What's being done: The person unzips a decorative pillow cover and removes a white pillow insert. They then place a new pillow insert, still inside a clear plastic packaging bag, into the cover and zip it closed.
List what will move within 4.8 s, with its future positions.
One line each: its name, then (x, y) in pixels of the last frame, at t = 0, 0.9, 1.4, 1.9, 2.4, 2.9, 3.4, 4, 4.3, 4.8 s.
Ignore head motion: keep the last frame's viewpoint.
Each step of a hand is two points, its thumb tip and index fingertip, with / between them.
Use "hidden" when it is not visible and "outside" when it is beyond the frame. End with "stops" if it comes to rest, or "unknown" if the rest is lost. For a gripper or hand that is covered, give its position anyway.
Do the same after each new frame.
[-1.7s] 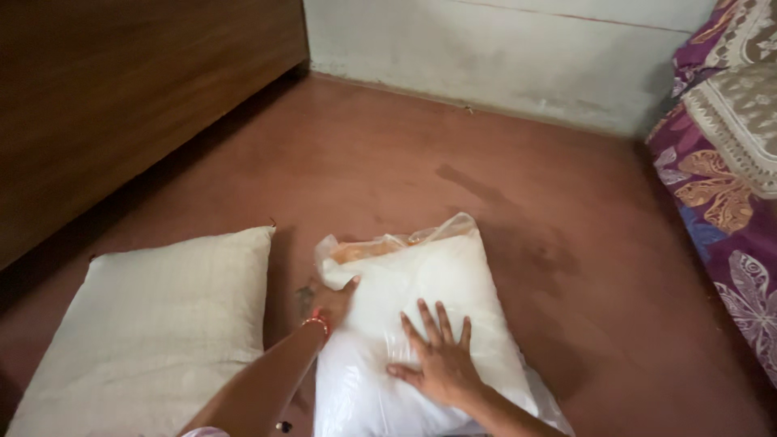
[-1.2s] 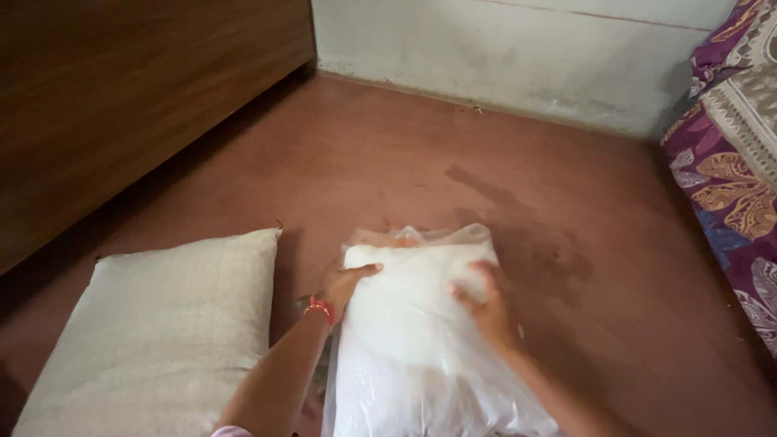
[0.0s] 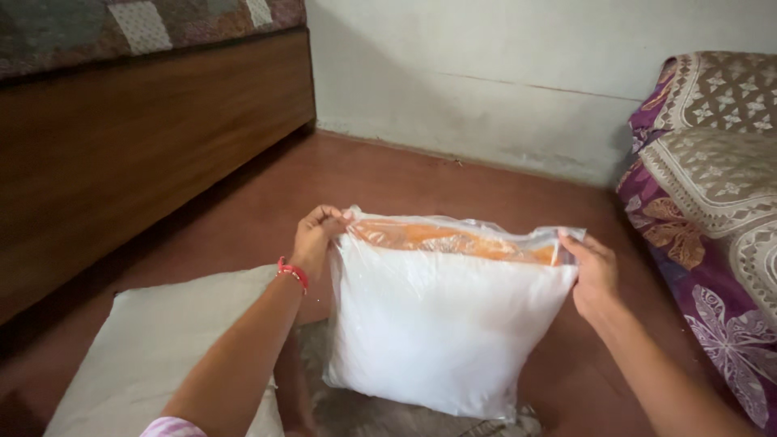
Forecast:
white pillow insert in clear plastic bag: (439, 316) (433, 325) (434, 327) (438, 281) (415, 290) (438, 281) (444, 277) (430, 282) (432, 276) (431, 285)
left hand: (347, 217)/(343, 217) (340, 202)/(346, 214) (326, 219)/(330, 220) (341, 317)/(348, 265) (350, 285)/(358, 248) (346, 314)/(288, 253) (360, 341)/(361, 300) (355, 285)/(356, 253) (367, 270)/(363, 244) (364, 269)/(362, 252)
right hand: (565, 237)/(563, 234) (456, 267)/(447, 258) (417, 289)/(405, 270) (477, 227)/(473, 215) (468, 273)/(466, 257) (506, 234)/(511, 228) (546, 225)/(551, 220) (527, 234)/(506, 237) (512, 255)/(491, 259) (532, 238)/(518, 239)

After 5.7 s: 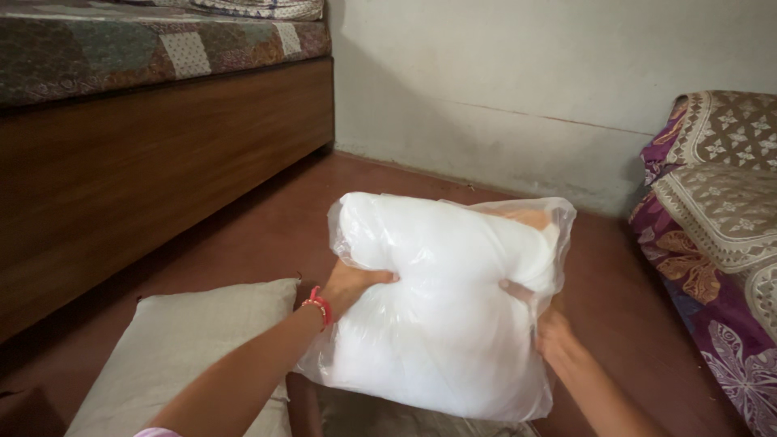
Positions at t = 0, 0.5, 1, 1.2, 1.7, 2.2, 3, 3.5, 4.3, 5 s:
white pillow insert in clear plastic bag: (443, 306) (449, 301) (449, 305) (447, 309) (442, 357) (438, 381) (448, 394) (435, 370) (495, 334) (457, 328)
left hand: (395, 279)/(380, 249) (391, 279)/(388, 249) (401, 271)/(388, 242) (404, 271)/(388, 247) (393, 316)/(383, 305) (408, 337)/(401, 305) (482, 371)/(475, 325) (451, 291)/(428, 276) (471, 228)/(458, 179) (466, 240)/(453, 228)
right hand: (520, 265)/(504, 266) (523, 272)/(504, 277) (532, 261)/(525, 261) (529, 269)/(517, 271) (517, 314)/(503, 323) (517, 356)/(516, 371) (527, 371)/(530, 376) (503, 287)/(504, 283) (499, 227)/(501, 227) (528, 296)/(520, 239)

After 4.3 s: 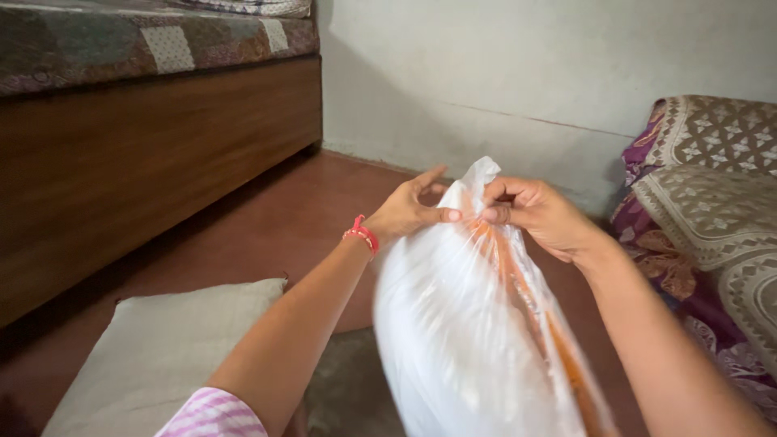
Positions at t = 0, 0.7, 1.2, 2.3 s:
white pillow insert in clear plastic bag: (480, 318) (443, 313) (419, 300) (465, 334)
left hand: (458, 216)/(446, 170) (453, 227)/(440, 216) (416, 201)/(400, 194) (420, 248)/(408, 248)
right hand: (484, 215)/(487, 214) (512, 283)/(505, 229) (530, 260)/(528, 259) (548, 270)/(548, 272)

